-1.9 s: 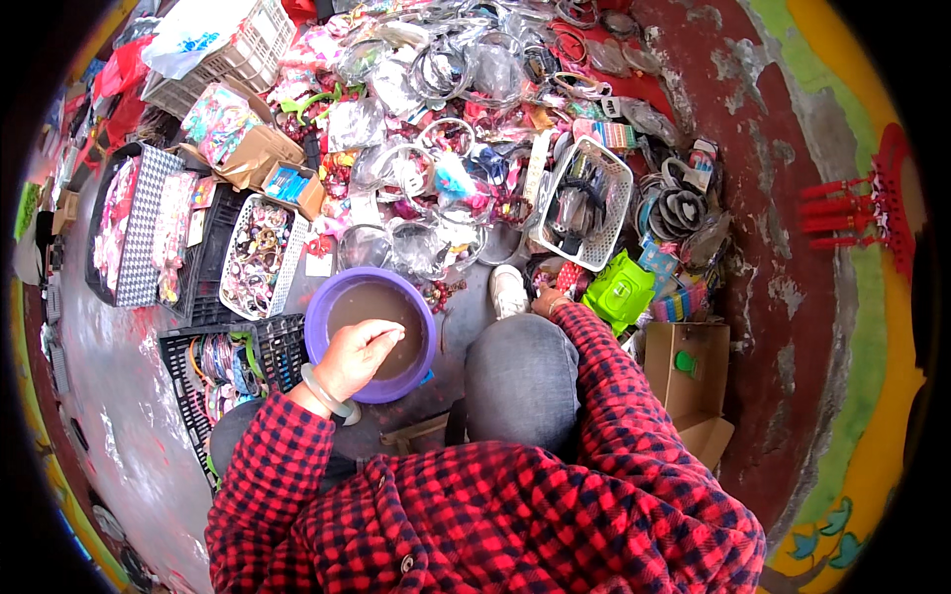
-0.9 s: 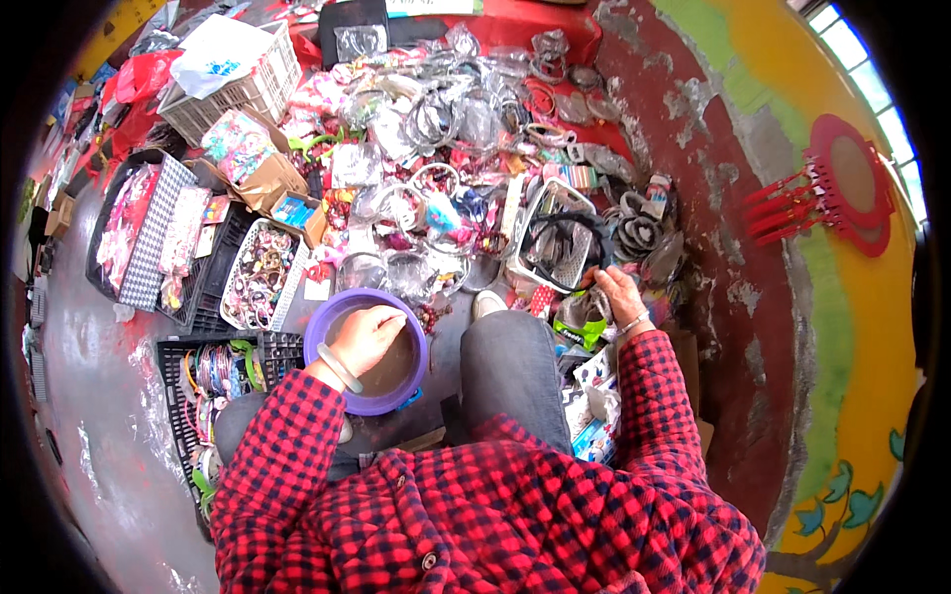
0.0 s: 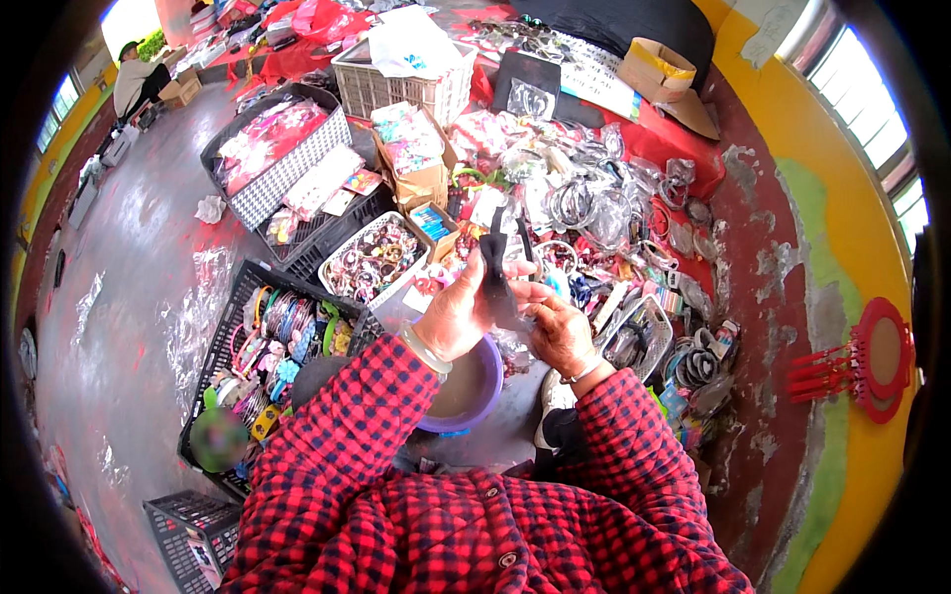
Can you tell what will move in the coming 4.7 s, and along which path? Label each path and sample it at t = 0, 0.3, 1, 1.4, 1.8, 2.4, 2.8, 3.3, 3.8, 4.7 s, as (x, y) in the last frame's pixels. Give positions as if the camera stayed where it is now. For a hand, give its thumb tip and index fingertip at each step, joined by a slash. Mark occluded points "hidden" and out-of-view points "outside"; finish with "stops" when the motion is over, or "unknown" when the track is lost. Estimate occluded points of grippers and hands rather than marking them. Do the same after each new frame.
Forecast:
black headband with bow: (498, 255) (507, 253) (513, 312) (545, 316) (521, 313) (522, 293) (517, 296) (519, 293) (510, 287) (504, 274)
grey cleaning cloth: (513, 309) (509, 314) (526, 307) (560, 285) (545, 289) (581, 281) (549, 300) (550, 307) (570, 299) (531, 314)
left hand: (475, 254)/(528, 262) (511, 283)/(531, 262) (529, 334)/(540, 318) (534, 361)/(548, 344) (525, 343)/(533, 327) (527, 329)/(536, 305) (521, 341)/(529, 318) (526, 344)/(538, 309) (522, 319)/(526, 287) (509, 317)/(518, 274)
right hand: (533, 324)/(520, 307) (528, 319)/(522, 290) (524, 312)/(530, 291) (562, 274)/(567, 266) (561, 289)/(566, 271) (603, 266)/(603, 253) (536, 297)/(542, 283) (546, 297)/(547, 291) (570, 281)/(571, 275) (524, 315)/(525, 308)

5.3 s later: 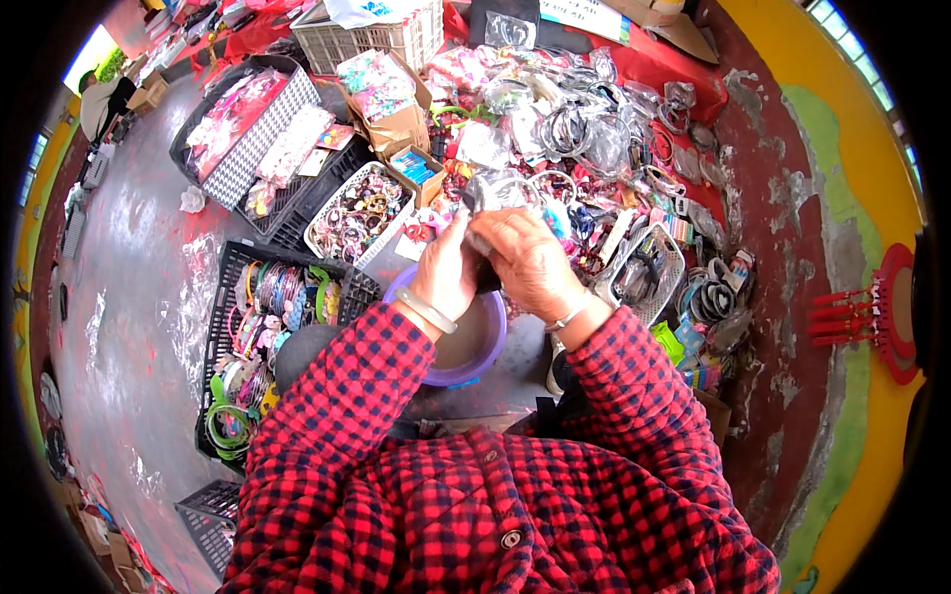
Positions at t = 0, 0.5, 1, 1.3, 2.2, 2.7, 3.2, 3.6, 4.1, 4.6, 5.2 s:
black headband with bow: (483, 264) (442, 230) (454, 232) (438, 223) (435, 217) (443, 219) (420, 208) (442, 212) (435, 204) (461, 214) (463, 222)
grey cleaning cloth: (481, 199) (463, 219) (524, 214) (455, 213) (461, 242) (491, 234) (447, 212) (487, 238) (467, 243) (538, 213) (516, 228)
left hand: (465, 211)/(485, 210) (429, 208)/(451, 201) (417, 196)/(443, 191) (419, 200)/(442, 193) (448, 218)/(461, 217) (410, 197)/(433, 194) (425, 202)/(451, 197) (410, 193)/(439, 191) (441, 204)/(456, 197) (432, 196)/(468, 191) (435, 200)/(473, 197)
right hand: (501, 245)/(487, 223) (487, 284)/(463, 268) (523, 230)/(523, 196) (481, 270)/(463, 252) (483, 266)/(463, 247) (500, 267)/(478, 250) (478, 264)/(453, 232) (509, 247)/(491, 221) (492, 250)/(478, 222) (549, 203)/(548, 187) (530, 220)/(529, 201)

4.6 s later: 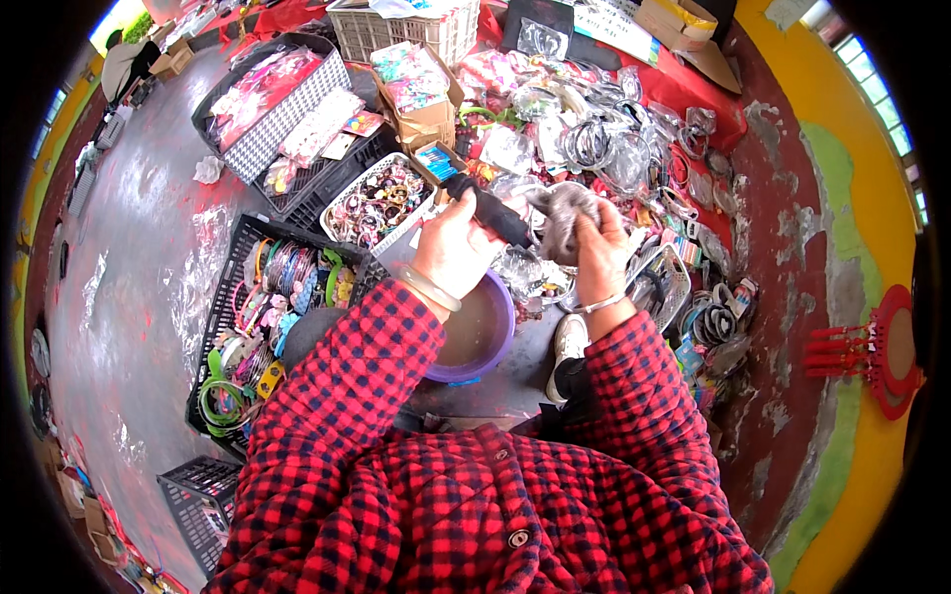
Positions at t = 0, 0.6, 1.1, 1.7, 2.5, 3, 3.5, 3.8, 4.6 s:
black headband with bow: (492, 212) (493, 220) (473, 215) (464, 222) (482, 183) (494, 176) (476, 146) (516, 175) (499, 163)
grey cleaning cloth: (565, 220) (542, 232) (509, 259) (515, 286) (511, 274) (509, 272) (560, 254) (592, 209) (503, 221)
left hand: (466, 191)/(500, 191) (468, 196)/(506, 197) (462, 193)/(480, 198) (446, 179)/(462, 192) (449, 178)/(467, 191) (443, 165)/(455, 182) (465, 185)/(483, 182) (506, 224)/(521, 214) (489, 228)/(503, 221)
right hand: (577, 211)/(577, 196) (555, 226)/(557, 207) (509, 250)/(509, 232) (513, 281)/(504, 266) (510, 278)/(511, 257) (509, 281)/(512, 257) (566, 227)/(556, 223) (607, 210)/(621, 172) (510, 246)/(498, 218)

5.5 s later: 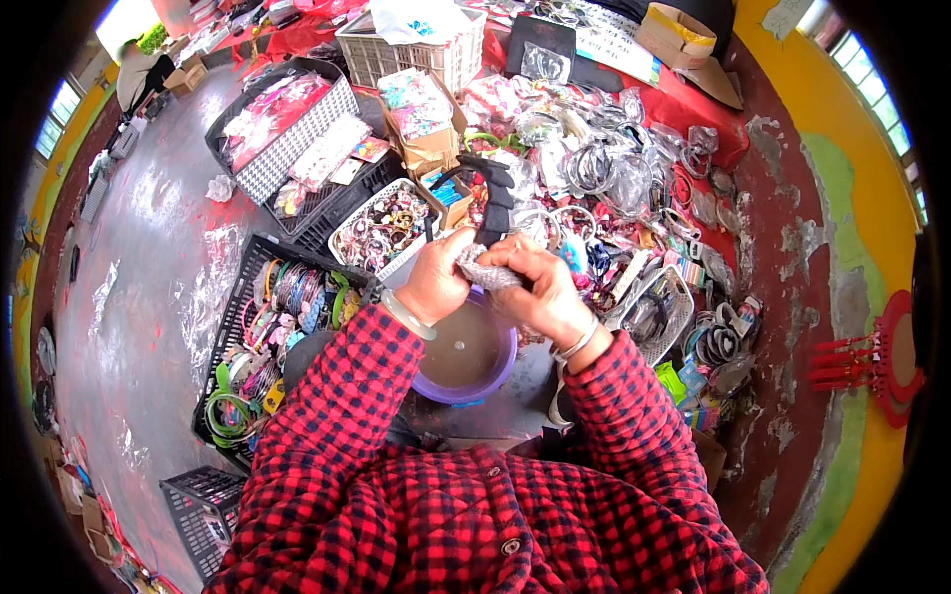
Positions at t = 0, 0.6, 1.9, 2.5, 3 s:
black headband with bow: (484, 198) (504, 228) (493, 235) (522, 239) (506, 201)
grey cleaning cloth: (489, 269) (571, 243) (575, 246) (565, 220) (506, 238)
left hand: (480, 258)/(487, 240) (479, 228)/(501, 224) (460, 213)/(483, 207) (519, 284)/(533, 253) (498, 266)/(509, 239)
right hand: (503, 290)/(485, 264) (583, 226)/(576, 199) (586, 231)/(574, 204) (576, 226)/(568, 193) (523, 265)/(503, 243)

